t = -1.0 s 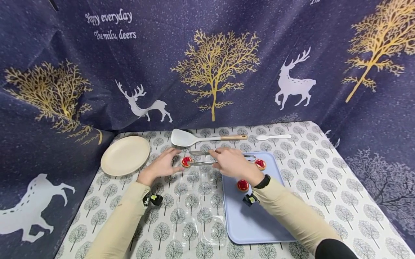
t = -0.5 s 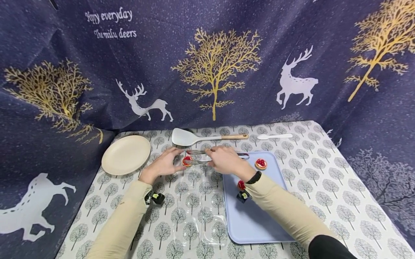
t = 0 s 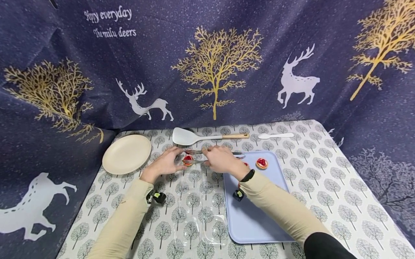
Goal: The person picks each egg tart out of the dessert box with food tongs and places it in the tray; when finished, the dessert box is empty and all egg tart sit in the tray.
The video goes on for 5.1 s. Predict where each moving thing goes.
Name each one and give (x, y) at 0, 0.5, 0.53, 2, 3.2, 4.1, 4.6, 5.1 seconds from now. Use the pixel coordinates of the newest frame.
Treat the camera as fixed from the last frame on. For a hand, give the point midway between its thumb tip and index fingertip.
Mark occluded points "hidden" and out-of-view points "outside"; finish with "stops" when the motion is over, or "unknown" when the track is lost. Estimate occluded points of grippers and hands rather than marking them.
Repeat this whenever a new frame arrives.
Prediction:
metal food tongs: (213, 156) (211, 156) (211, 156) (208, 157) (212, 157) (230, 156) (243, 157) (254, 159)
egg tart with red topping: (188, 160) (188, 159) (188, 159) (188, 159) (189, 157) (206, 153) (217, 152) (227, 152)
right hand: (202, 158) (201, 160) (201, 160) (199, 161) (202, 160) (219, 156) (231, 156) (242, 156)

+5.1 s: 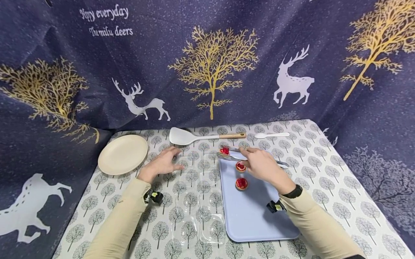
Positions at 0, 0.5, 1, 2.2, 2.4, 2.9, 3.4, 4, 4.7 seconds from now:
metal food tongs: (251, 158) (264, 163) (276, 170) (289, 187) (289, 187) (290, 190) (291, 190) (298, 180) (305, 178)
egg tart with red topping: (224, 152) (236, 154) (246, 160) (259, 176) (259, 177) (257, 182) stops
right hand: (239, 156) (251, 159) (263, 166) (276, 183) (275, 183) (276, 186) (278, 184) (289, 175) (299, 170)

